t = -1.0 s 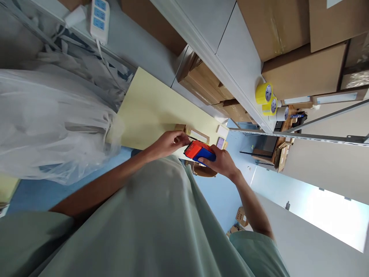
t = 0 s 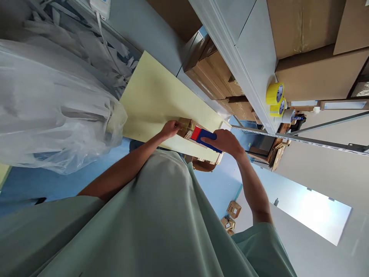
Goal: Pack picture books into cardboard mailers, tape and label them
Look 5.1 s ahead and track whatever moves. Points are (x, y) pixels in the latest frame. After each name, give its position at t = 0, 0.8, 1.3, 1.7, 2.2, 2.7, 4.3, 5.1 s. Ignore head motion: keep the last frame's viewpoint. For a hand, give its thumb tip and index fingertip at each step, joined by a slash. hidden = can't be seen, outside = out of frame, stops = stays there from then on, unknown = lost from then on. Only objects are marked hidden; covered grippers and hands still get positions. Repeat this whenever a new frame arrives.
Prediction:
orange and blue tape dispenser: (205, 138) (202, 140) (208, 142) (204, 142) (202, 139) (222, 151) hidden hidden
small cardboard mailer box: (189, 129) (196, 131) (195, 136) (193, 141) (191, 138) (195, 137) (196, 135) (183, 129)
left hand: (184, 125)/(181, 129) (188, 137)/(195, 130) (187, 139)/(193, 129) (186, 138)/(187, 128) (186, 128)/(185, 129) (185, 126)/(185, 126) (190, 127)/(186, 128) (165, 135)/(165, 132)
right hand: (200, 137)/(213, 144) (198, 142)/(211, 144) (204, 142)/(214, 145) (203, 143)/(209, 144) (202, 141)/(203, 140) (221, 153)/(224, 156) unknown

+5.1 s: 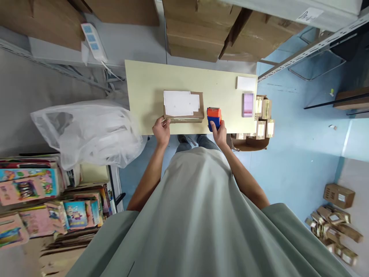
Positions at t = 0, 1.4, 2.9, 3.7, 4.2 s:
orange and blue tape dispenser: hidden (212, 122) (214, 105) (199, 119) (215, 107)
small cardboard mailer box: (183, 106) (194, 117) (195, 104) stops
left hand: (169, 120)/(169, 117) (203, 105)/(201, 95) (199, 113)/(202, 112) (198, 108)/(196, 102) (198, 111)/(197, 104)

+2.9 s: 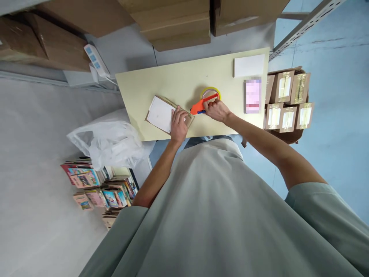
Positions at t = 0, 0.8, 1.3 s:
orange and blue tape dispenser: (206, 103) (192, 121) (208, 105)
left hand: (186, 118)/(191, 115) (182, 113)/(183, 104) (184, 115)/(185, 106)
right hand: (205, 109)/(206, 103) (191, 129)/(187, 129) (211, 111)/(207, 106)

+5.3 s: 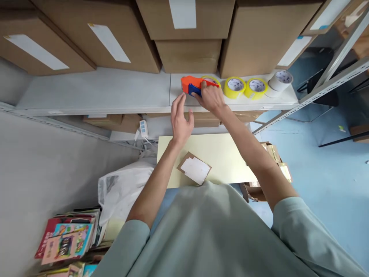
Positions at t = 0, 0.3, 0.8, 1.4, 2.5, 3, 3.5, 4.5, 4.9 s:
orange and blue tape dispenser: (197, 86) (195, 90) (198, 96) stops
small cardboard mailer box: (194, 168) (194, 168) (194, 168) (202, 161) (213, 161) (214, 161) (213, 162) (213, 161) (215, 156)
left hand: (190, 109)/(185, 93) (179, 118)/(178, 106) (188, 150)/(186, 155) (192, 155)/(191, 157) (216, 162)/(196, 160) (206, 161)/(198, 162) (203, 161)/(199, 163) (202, 159)/(200, 162) (202, 159)/(201, 159)
right hand: (193, 90)/(204, 85) (189, 92)/(200, 87) (216, 150)/(220, 153) (220, 163)/(217, 163) (217, 160)/(223, 159) (223, 159)/(225, 160) (225, 160)/(227, 162) (225, 160)/(227, 161) (227, 158)/(226, 160)

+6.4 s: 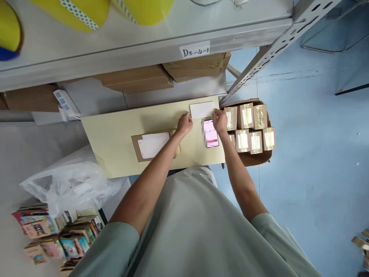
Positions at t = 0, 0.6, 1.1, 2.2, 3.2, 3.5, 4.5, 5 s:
white adhesive label: (202, 110) (202, 110) (207, 108) (224, 109) (177, 162) (105, 192) (58, 194) (43, 215)
left hand: (189, 120)/(193, 116) (194, 113)/(193, 114) (208, 106)/(207, 110) (208, 120)/(214, 106) (168, 172)/(172, 164) (105, 203)/(118, 196) (67, 212)/(82, 203) (86, 207)/(96, 201)
right hand: (213, 110)/(212, 109) (211, 109)/(212, 110) (198, 116)/(207, 100) (232, 109)/(228, 118) (197, 161)/(202, 166) (144, 177)/(165, 182) (108, 173)/(133, 171) (82, 210)/(89, 206)

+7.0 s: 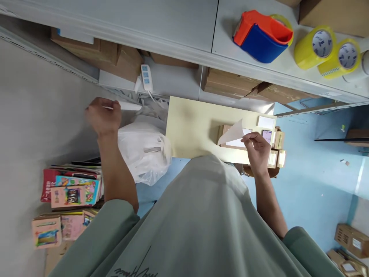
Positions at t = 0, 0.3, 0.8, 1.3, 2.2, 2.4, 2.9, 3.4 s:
white adhesive label: (232, 134) (236, 138) (255, 146) (266, 147) (254, 145) (252, 146) (242, 148) (236, 137)
white label backing paper: (128, 106) (153, 119) hidden hidden hidden hidden hidden hidden
left hand: (114, 106)/(113, 105) (140, 107)/(141, 104) (262, 148)/(250, 143) (266, 149)/(253, 145) (255, 144)/(245, 144) (250, 145)/(240, 145) (237, 145)/(228, 147) (227, 133)/(225, 134)
right hand: (245, 138)/(243, 140) (248, 142)/(247, 145) (261, 152)/(260, 155) (263, 158)/(262, 160) (263, 148)/(259, 150) (261, 149)/(259, 152) (255, 149)/(253, 153) (244, 137)/(245, 141)

